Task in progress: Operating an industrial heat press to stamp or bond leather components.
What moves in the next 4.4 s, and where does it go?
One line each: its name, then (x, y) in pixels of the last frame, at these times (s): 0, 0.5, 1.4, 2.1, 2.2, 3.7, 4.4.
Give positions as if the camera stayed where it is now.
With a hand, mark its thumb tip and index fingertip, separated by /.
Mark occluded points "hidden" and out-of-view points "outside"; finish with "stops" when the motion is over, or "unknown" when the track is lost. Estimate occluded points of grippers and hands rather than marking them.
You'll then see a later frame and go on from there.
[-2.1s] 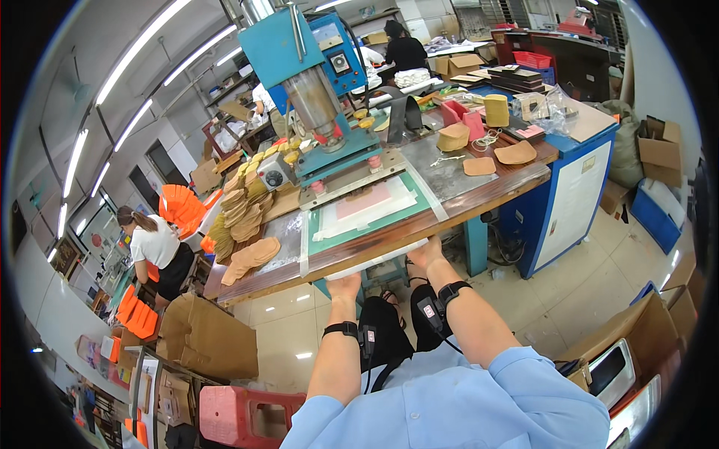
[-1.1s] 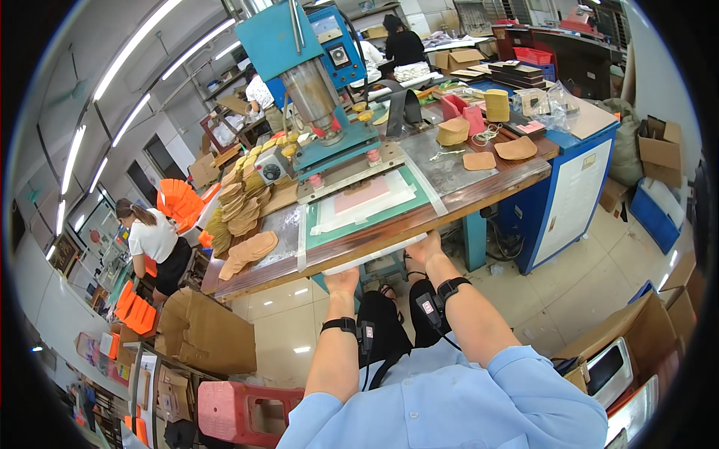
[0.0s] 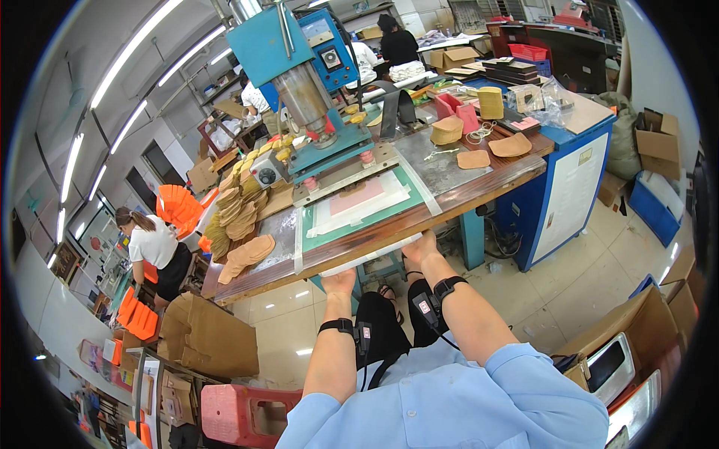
tan leather piece: (353, 189) (353, 189) (353, 189) (324, 202) (321, 210) hidden hidden
tan leather piece: (473, 159) (473, 159) (473, 159) (473, 159) (473, 159) (356, 198) (351, 190)
right hand: (420, 221)/(408, 213) (420, 221)/(409, 213) (394, 244)/(391, 254) (344, 224)/(334, 208) (341, 228)/(330, 212) (373, 203)/(371, 196) (364, 213)/(360, 203)

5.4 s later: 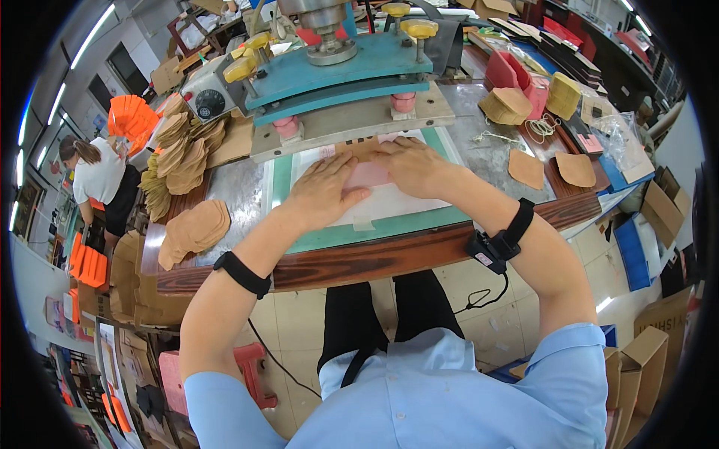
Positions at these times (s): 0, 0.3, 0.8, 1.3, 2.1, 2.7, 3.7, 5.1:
left hand: (364, 192)/(350, 160) (354, 187)/(344, 162) (353, 182)/(346, 163) (385, 368)/(382, 362) (296, 238)/(312, 224) (298, 236)/(310, 221) stops
right hand: (395, 172)/(380, 159) (402, 167)/(381, 159) (397, 167)/(382, 162) (437, 333)/(425, 328) (451, 209)/(435, 203) (448, 206)/(427, 193) stops

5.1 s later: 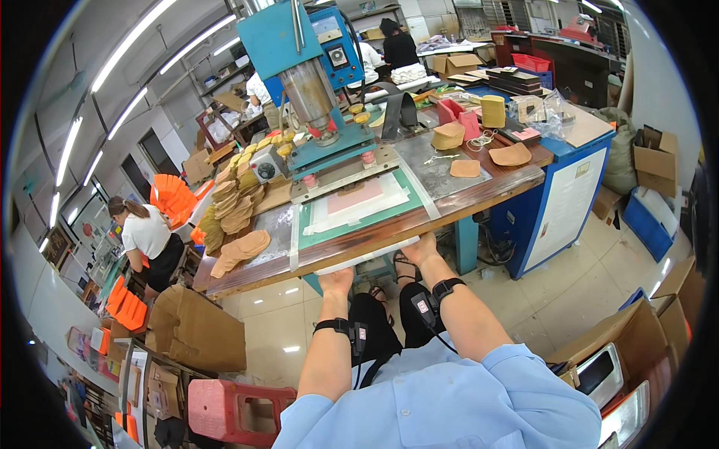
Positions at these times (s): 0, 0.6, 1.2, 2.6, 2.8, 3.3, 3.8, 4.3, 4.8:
tan leather piece: (351, 189) (351, 189) (351, 189) (352, 191) (325, 208) hidden hidden hidden hidden
tan leather piece: (465, 168) (465, 168) (465, 168) (465, 168) (465, 168) (459, 166) (392, 181) (355, 191) (350, 187)
left hand: (319, 258)/(328, 244) (319, 258)/(328, 244) (319, 258)/(328, 244) (332, 226)/(337, 224) (318, 216)/(322, 217) (238, 231)/(231, 227) (342, 241)/(340, 228) (364, 224)/(355, 205) (354, 212)/(346, 198)
right hand: (423, 220)/(408, 213) (422, 220)/(408, 214) (422, 220)/(408, 213) (351, 211)/(351, 194) (342, 228)/(336, 209) (459, 176)/(459, 174) (398, 182)/(397, 178) (376, 218)/(370, 206) (365, 204)/(362, 195)

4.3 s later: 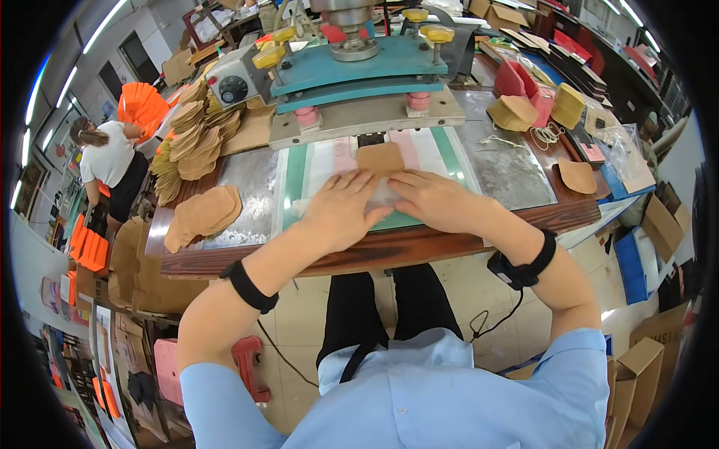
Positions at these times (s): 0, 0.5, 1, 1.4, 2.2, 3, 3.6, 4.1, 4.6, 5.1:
tan leather piece: (380, 158) (369, 144) stops
left hand: (382, 211)/(374, 175) (370, 184)/(358, 155) (369, 186)/(358, 156) (367, 177)/(358, 158) (373, 219)/(362, 197) (310, 236)/(325, 219) (306, 228)/(319, 217) stops
right hand: (402, 207)/(396, 185) (386, 174)/(382, 156) (389, 177)/(387, 158) (405, 164)/(389, 153) (408, 197)/(387, 185) (457, 213)/(440, 205) (453, 209)/(441, 201) (454, 204)/(435, 193) (452, 206)/(435, 192) (450, 210)/(435, 194)

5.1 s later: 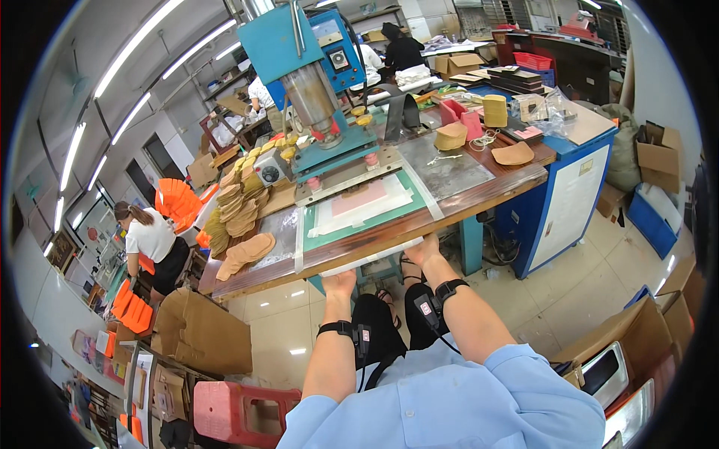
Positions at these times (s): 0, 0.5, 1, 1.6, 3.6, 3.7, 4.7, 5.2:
stack of tan leather pieces: (512, 154) (512, 154) (512, 154) (512, 154) (512, 154) (512, 154) (508, 158) (439, 164)
left hand: (323, 260)/(330, 248) (324, 261)/(331, 248) (325, 261)/(331, 249) (325, 262)/(331, 248) (331, 220)/(341, 223) (331, 221)/(341, 224) (315, 231)/(311, 221) (324, 233)/(324, 228)
right hand: (426, 222)/(412, 214) (424, 224)/(411, 215) (425, 223)/(412, 216) (425, 224)/(412, 215) (358, 208)/(357, 197) (358, 208)/(356, 197) (513, 164)/(513, 160) (437, 182)/(438, 174)

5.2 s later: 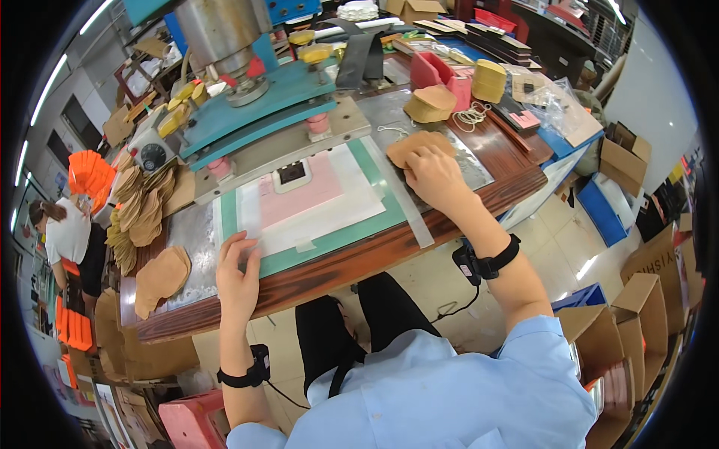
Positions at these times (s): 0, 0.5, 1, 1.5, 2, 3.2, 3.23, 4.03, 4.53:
tan leather piece: hidden hidden (346, 172) (315, 190) (289, 175) stops
left hand: (254, 254)/(253, 244) (256, 254)/(256, 246) (258, 250)/(257, 242) (344, 247)/(328, 213) (304, 215)/(284, 190) (300, 214)/(283, 189) (301, 213)/(283, 190) (295, 212)/(281, 191) (294, 257)/(290, 248)
right hand: (411, 171)/(413, 159) (410, 157)/(417, 153) (346, 176)/(351, 173) (355, 223)/(345, 206) (306, 205)/(298, 186) (317, 193)/(317, 183) (317, 192)/(317, 183) (329, 186)/(316, 181) (351, 219)/(330, 209)

